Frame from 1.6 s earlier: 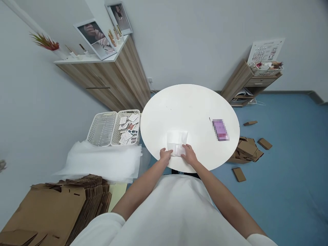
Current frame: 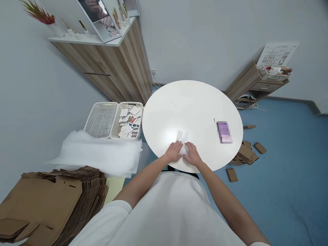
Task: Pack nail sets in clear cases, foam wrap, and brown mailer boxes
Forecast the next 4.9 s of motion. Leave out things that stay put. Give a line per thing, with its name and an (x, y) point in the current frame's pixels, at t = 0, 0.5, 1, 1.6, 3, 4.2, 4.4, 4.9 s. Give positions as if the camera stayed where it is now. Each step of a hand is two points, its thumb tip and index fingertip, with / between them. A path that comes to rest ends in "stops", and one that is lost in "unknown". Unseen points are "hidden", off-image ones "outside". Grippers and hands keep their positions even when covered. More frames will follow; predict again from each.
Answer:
white foam-wrapped nail set: (182, 143) (182, 148) (182, 146) (182, 144) (153, 125) (150, 121) stops
left hand: (181, 156)/(183, 145) (183, 163)/(181, 147) (178, 148)/(178, 146) (178, 148)/(178, 143) (152, 134)/(149, 128) (158, 144)/(156, 140) (159, 156)/(156, 152) (121, 179)/(119, 174)
right hand: (185, 155)/(185, 144) (184, 161)/(182, 150) (185, 146)/(185, 149) (188, 153)/(186, 146) (156, 130)/(158, 127) (165, 143)/(165, 141) (167, 150)/(167, 149) (133, 168)/(130, 165)

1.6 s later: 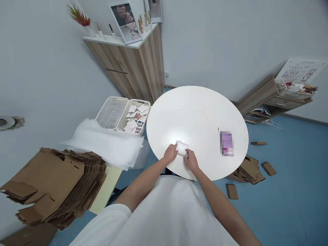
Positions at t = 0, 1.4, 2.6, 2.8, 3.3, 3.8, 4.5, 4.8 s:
white foam-wrapped nail set: (182, 148) (157, 125) (155, 120) stops
brown cardboard mailer box: (47, 179) (47, 179) (47, 179) (47, 179) (47, 179) (51, 179) (39, 179) (39, 175)
left hand: (178, 152)/(178, 146) (155, 133)/(153, 127) (159, 143)/(158, 139) (158, 155)/(156, 151) (119, 169)/(118, 164) (77, 184)/(74, 182) (52, 191)/(63, 184) (46, 193)/(59, 184)
right hand: (186, 158)/(186, 151) (159, 130)/(162, 127) (166, 143)/(166, 142) (166, 151)/(166, 150) (131, 161)/(130, 158) (78, 169)/(76, 162) (53, 168)/(64, 156) (43, 169)/(51, 162)

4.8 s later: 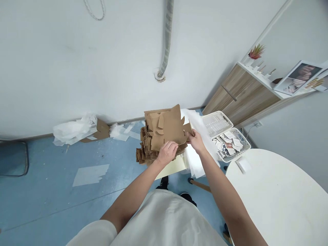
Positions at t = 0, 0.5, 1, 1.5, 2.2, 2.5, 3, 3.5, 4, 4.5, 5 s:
brown cardboard mailer box: (172, 128) (204, 141) (265, 204) (276, 235) (268, 228) (271, 228) (275, 230) (272, 227) (266, 222) (267, 222) (264, 221)
left hand: (177, 148)/(179, 147) (180, 143)/(174, 136) (233, 183)/(236, 181) (251, 207)/(252, 206) (245, 230)/(255, 228) (247, 222)/(253, 227) (253, 232)/(276, 228) (255, 240)/(275, 227) (250, 218)/(251, 196) (244, 205)/(244, 201) (244, 204)/(244, 201)
right hand: (187, 133)/(186, 129) (225, 154)/(225, 147) (291, 242)/(282, 230) outside outside outside/(293, 243) outside outside/(290, 244) (258, 243)/(276, 232) (257, 242)/(277, 232) unknown

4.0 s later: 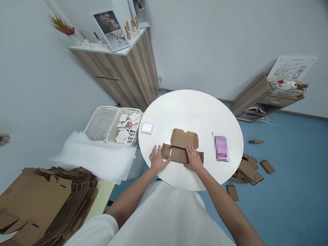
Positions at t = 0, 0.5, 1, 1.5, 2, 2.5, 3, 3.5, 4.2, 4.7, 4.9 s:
brown cardboard mailer box: (182, 147) (182, 146) (182, 147) (182, 147) (181, 148) (181, 148) (181, 147) (183, 148) (189, 149) (191, 146) (191, 145)
left hand: (170, 160)/(161, 146) (164, 156)/(164, 152) (164, 154)/(164, 151) (172, 156)/(169, 151) (167, 155)/(167, 154) (170, 157)/(167, 147) (173, 166)/(173, 144) (174, 167)/(174, 145) (181, 169)/(179, 148) (180, 162)/(178, 152) (181, 160)/(178, 151)

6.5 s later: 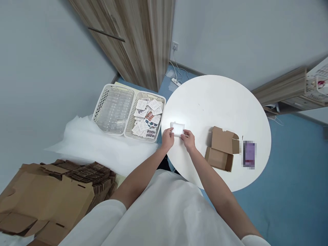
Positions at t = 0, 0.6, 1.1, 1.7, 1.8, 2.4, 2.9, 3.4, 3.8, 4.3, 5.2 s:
white foam-wrapped nail set: (177, 129) (227, 163) (252, 182) (295, 205) (295, 205) (295, 205) hidden hidden hidden hidden hidden
brown cardboard mailer box: (222, 149) (222, 149) (222, 149) (220, 149) (221, 149) (222, 150) (217, 156) (216, 157) (223, 160) stops
left hand: (173, 133)/(173, 128) (204, 154)/(206, 149) (218, 166)/(216, 157) (215, 142)/(210, 140) (215, 140)/(212, 139) (210, 140)/(212, 141) (212, 155)/(205, 148) (209, 163)/(207, 156) (219, 169)/(215, 157) (214, 158)/(212, 149) (216, 158)/(211, 150)
right hand: (182, 134)/(183, 131) (215, 159)/(216, 154) (224, 166)/(223, 161) (246, 150)/(234, 148) (247, 148)/(233, 146) (251, 152)/(236, 146) (234, 162)/(230, 155) (230, 171)/(229, 162) (238, 174)/(237, 160) (246, 163)/(237, 160) (242, 167)/(237, 156)

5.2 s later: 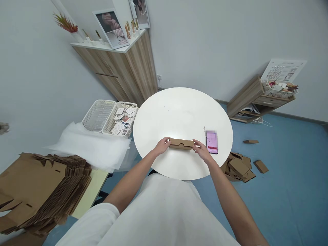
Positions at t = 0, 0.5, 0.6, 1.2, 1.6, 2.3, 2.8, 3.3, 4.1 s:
brown cardboard mailer box: (181, 144) (181, 144) (181, 145) (179, 145) (175, 152) (174, 152) (173, 153) (215, 163) (274, 168)
left hand: (171, 142)/(170, 138) (171, 144)/(171, 139) (171, 144)/(171, 140) (169, 149)/(169, 144) (168, 154)/(163, 149) (165, 153)/(162, 148) (165, 151)/(164, 148) (206, 161)/(202, 153) (254, 176)/(250, 167)
right hand: (194, 146)/(193, 140) (193, 149)/(192, 142) (193, 149)/(192, 142) (190, 154)/(190, 147) (184, 161)/(187, 154) (183, 159)/(187, 155) (185, 155)/(186, 154) (225, 173)/(224, 167) (257, 188)/(258, 184)

